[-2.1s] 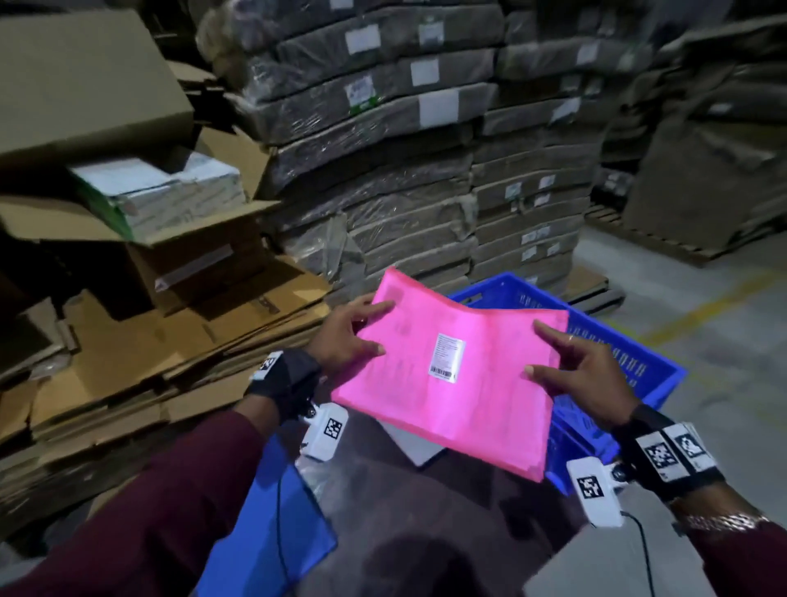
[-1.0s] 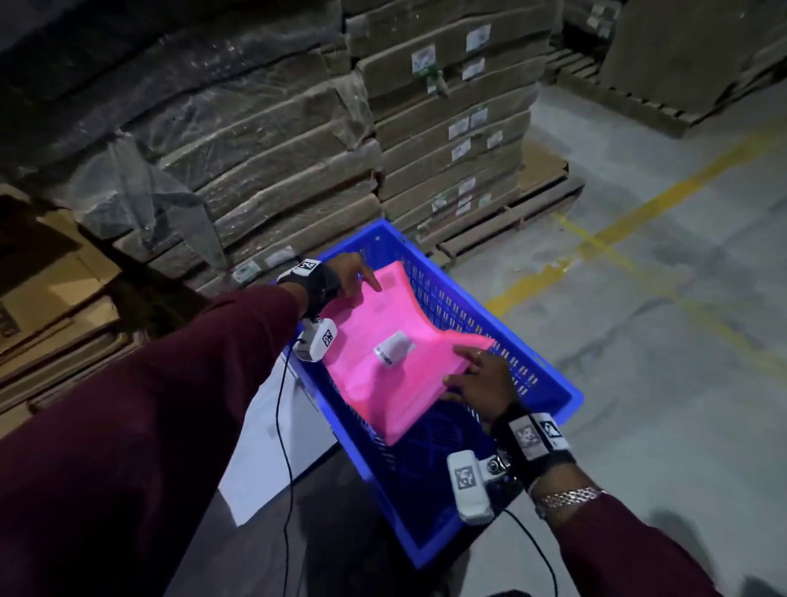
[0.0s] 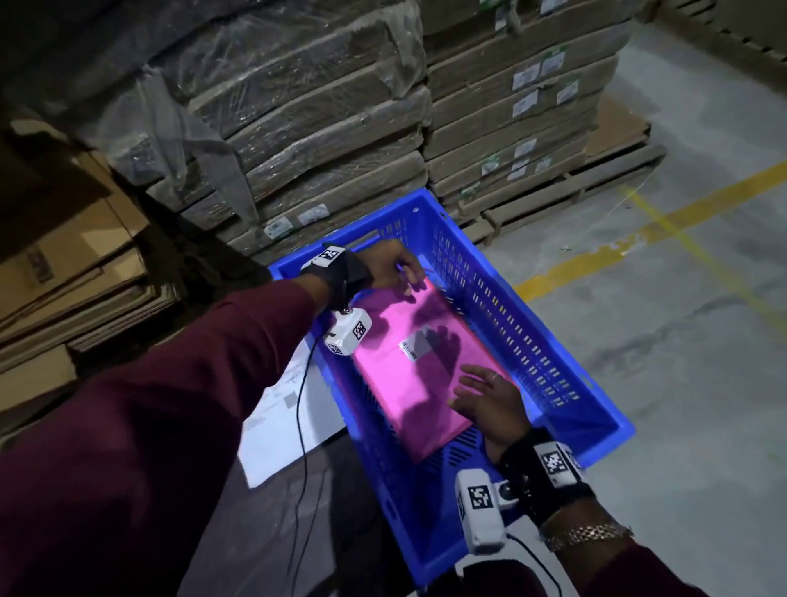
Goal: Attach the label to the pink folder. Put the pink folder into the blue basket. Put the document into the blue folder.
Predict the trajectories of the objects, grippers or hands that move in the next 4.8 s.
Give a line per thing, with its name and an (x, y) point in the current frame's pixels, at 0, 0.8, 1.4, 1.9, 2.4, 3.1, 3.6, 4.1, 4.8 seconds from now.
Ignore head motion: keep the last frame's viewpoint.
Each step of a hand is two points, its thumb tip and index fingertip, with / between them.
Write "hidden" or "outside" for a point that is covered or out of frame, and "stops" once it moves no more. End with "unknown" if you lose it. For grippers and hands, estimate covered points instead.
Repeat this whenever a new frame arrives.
blue folder: (51, 545) (51, 545) (51, 545) (77, 528) (149, 526) (151, 536) stops
printed document with dense text: (290, 418) (290, 418) (290, 418) (290, 418) (290, 418) (290, 418) (290, 418) (271, 386) (269, 404)
left hand: (400, 296)/(415, 287) (171, 505)/(178, 474) outside outside outside outside/(124, 560) (221, 507)/(215, 476) (253, 454)/(229, 421) (241, 472)/(225, 447)
right hand: (450, 407)/(459, 375) (274, 475)/(283, 419) outside/(132, 554) outside/(128, 570) outside/(203, 585) (203, 592)/(199, 526) (288, 445)/(302, 408) (310, 421)/(316, 391) (305, 420)/(300, 402)

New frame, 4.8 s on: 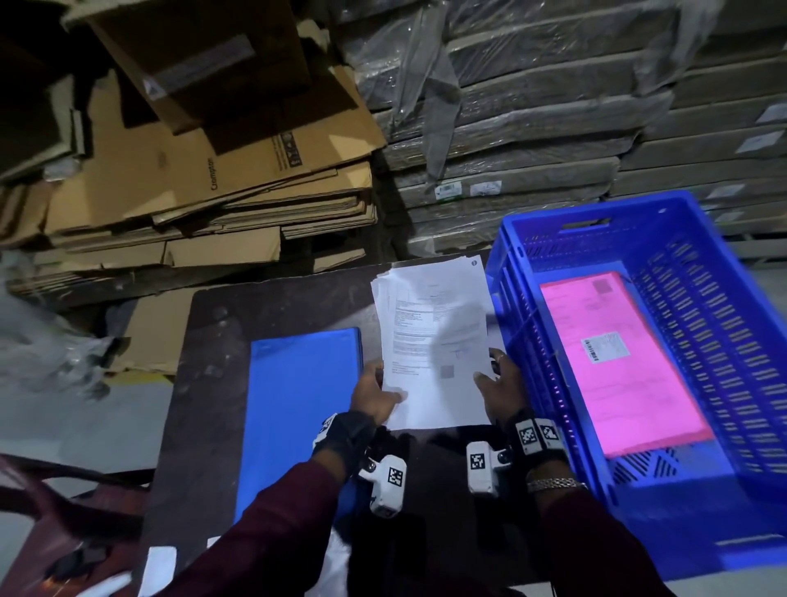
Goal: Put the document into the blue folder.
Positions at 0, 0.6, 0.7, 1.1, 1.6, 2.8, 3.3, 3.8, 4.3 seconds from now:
printed document with dense text: (437, 347) (435, 342) (432, 335) (417, 392) (436, 398) (435, 379) (423, 373) (450, 352) (415, 382)
left hand: (404, 397)/(391, 370) (391, 373)/(390, 349) (381, 382)/(382, 353) (363, 407)/(311, 361) (375, 421)/(390, 416) (373, 400)/(374, 371) (353, 453)/(318, 408) (356, 443)/(337, 443) (326, 452)/(324, 466)
right hand: (479, 375)/(477, 356) (479, 391)/(483, 364) (479, 393)/(482, 364) (472, 413)/(497, 353) (488, 427)/(462, 418) (468, 414)/(470, 369) (450, 387)/(445, 339) (471, 371)/(473, 319) (441, 391)/(442, 344)

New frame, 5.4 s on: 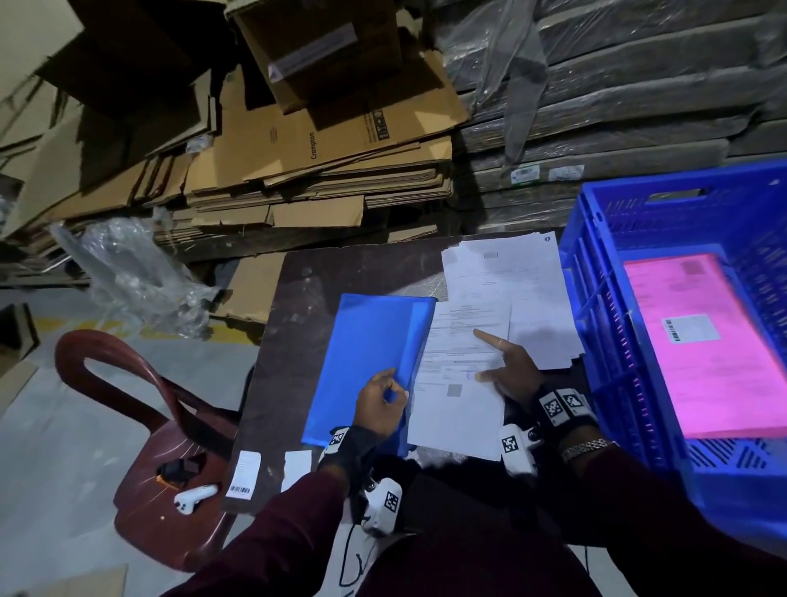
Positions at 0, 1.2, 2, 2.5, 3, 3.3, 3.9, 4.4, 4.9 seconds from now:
printed document with dense text: (460, 375) (406, 373) (373, 369) (367, 367) stops
printed document with corner QR code: (516, 299) (516, 299) (516, 299) (516, 299) (516, 299) (516, 299) (507, 307) (498, 310) (497, 315)
left hand: (400, 394)/(397, 401) (372, 418)/(351, 365) (347, 421)/(336, 373) (343, 402)/(343, 362) (405, 366)/(401, 335) (432, 345)/(422, 319) (469, 352)/(453, 320) (463, 329)/(453, 315) (452, 334)/(464, 298)
right hand: (477, 382)/(476, 336) (430, 399)/(441, 362) (377, 412)/(414, 362) (399, 398)/(422, 353) (473, 362)/(487, 337) (503, 334)/(517, 314) (527, 345)/(549, 315) (531, 344)/(538, 313) (529, 343)/(540, 324)

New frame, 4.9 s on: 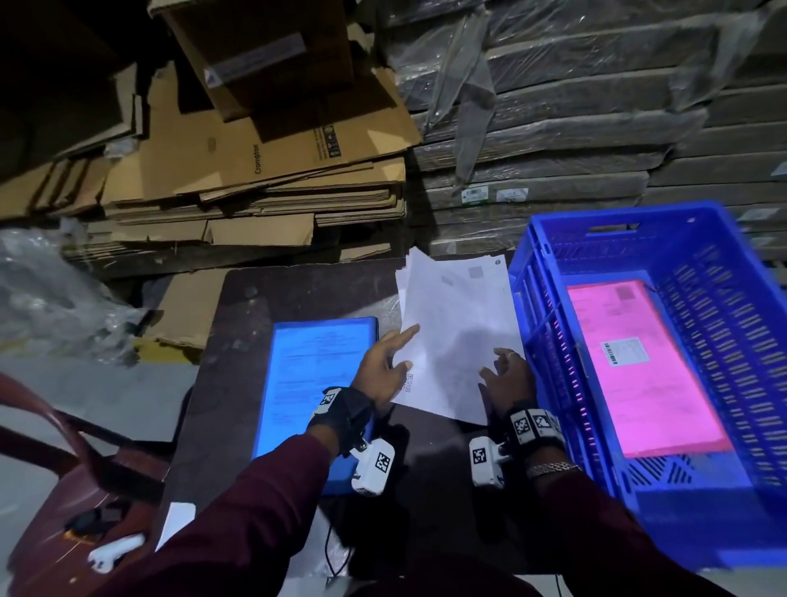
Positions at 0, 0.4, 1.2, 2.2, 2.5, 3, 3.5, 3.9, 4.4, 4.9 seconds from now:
printed document with corner QR code: (451, 338) (427, 347) (448, 364) (454, 397) (442, 385) (418, 395) (442, 382) (448, 384) (438, 404) (438, 403)
left hand: (407, 365)/(419, 327) (390, 353)/(411, 316) (391, 377)/(409, 383) (416, 429)/(432, 426) (396, 401)/(403, 380) (374, 399)/(366, 360) (381, 436)/(350, 396) (363, 423)/(349, 402) (346, 415)/(331, 417) (343, 414)/(336, 432)
right hand: (483, 370)/(493, 350) (471, 344)/(475, 322) (493, 375)/(474, 375) (491, 424)/(477, 407) (485, 409)/(479, 383) (459, 414)/(452, 374) (481, 402)/(471, 358) (488, 404)/(478, 357) (480, 413)/(464, 367) (485, 412)/(468, 370)

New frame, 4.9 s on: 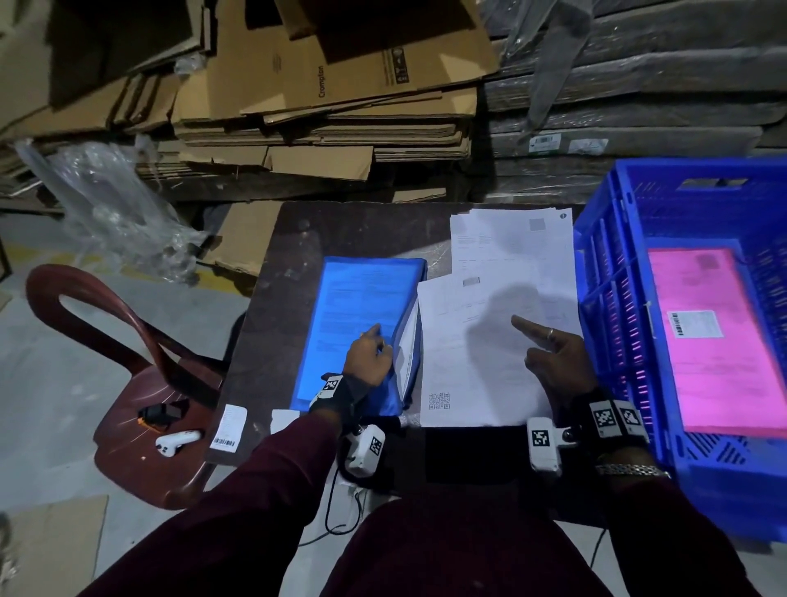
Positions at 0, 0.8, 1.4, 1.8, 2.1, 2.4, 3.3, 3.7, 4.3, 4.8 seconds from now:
blue folder: (359, 332) (355, 334) (357, 334) (355, 334) (351, 332) (350, 330) (341, 323) stops
printed document with dense text: (363, 332) (363, 332) (363, 332) (363, 332) (363, 332) (363, 332) (363, 332) (363, 332) (363, 332) (332, 328)
printed document with corner QR code: (482, 348) (459, 332) (454, 328) (451, 329) (449, 329) (447, 328) (435, 335) (436, 332) (437, 336) (415, 335)
left hand: (385, 348)/(378, 363) (386, 355)/(380, 366) (388, 362)/(382, 367) (385, 362)/(377, 366) (381, 360)/(374, 361) (384, 360)/(377, 360) (374, 351)/(360, 347) (373, 387)/(364, 365) (353, 392)/(361, 379) (334, 389)/(345, 349)
right hand: (531, 362)/(519, 319) (499, 339)/(488, 300) (501, 337)/(494, 296) (498, 347)/(492, 306) (493, 351)/(485, 313) (484, 347)/(476, 312) (456, 357)/(456, 321) (465, 364)/(460, 332) (457, 366)/(456, 333) (433, 362)/(432, 329)

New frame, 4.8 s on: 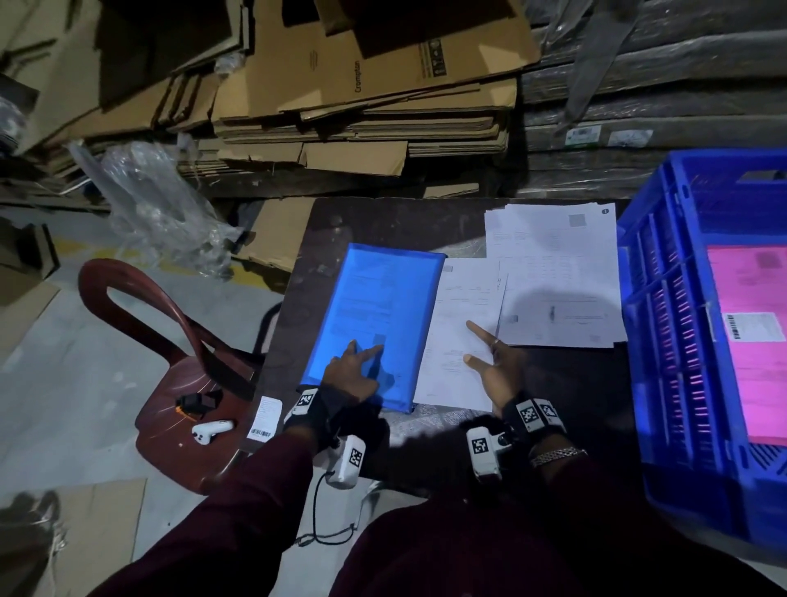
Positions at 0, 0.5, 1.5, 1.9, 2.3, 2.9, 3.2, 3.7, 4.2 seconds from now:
printed document with corner QR code: (449, 332) (430, 330) (389, 328) (390, 328) (389, 318) stops
printed document with table: (553, 275) (553, 275) (553, 275) (553, 275) (553, 275) (553, 275) (553, 275) (545, 280) (535, 272)
left hand: (368, 385)/(379, 345) (337, 362)/(327, 316) (344, 379)/(350, 332) (332, 392)/(342, 325) (343, 375)/(341, 314) (442, 335)/(445, 298) (490, 323)/(491, 288) (515, 317)/(502, 282) (500, 292)/(479, 261)
right hand: (469, 361)/(469, 327) (456, 362)/(478, 328) (418, 366)/(438, 326) (407, 401)/(437, 346) (424, 387)/(448, 339) (534, 327)/(552, 299) (560, 316)/(578, 291) (565, 320)/(596, 286) (577, 310)/(583, 262)

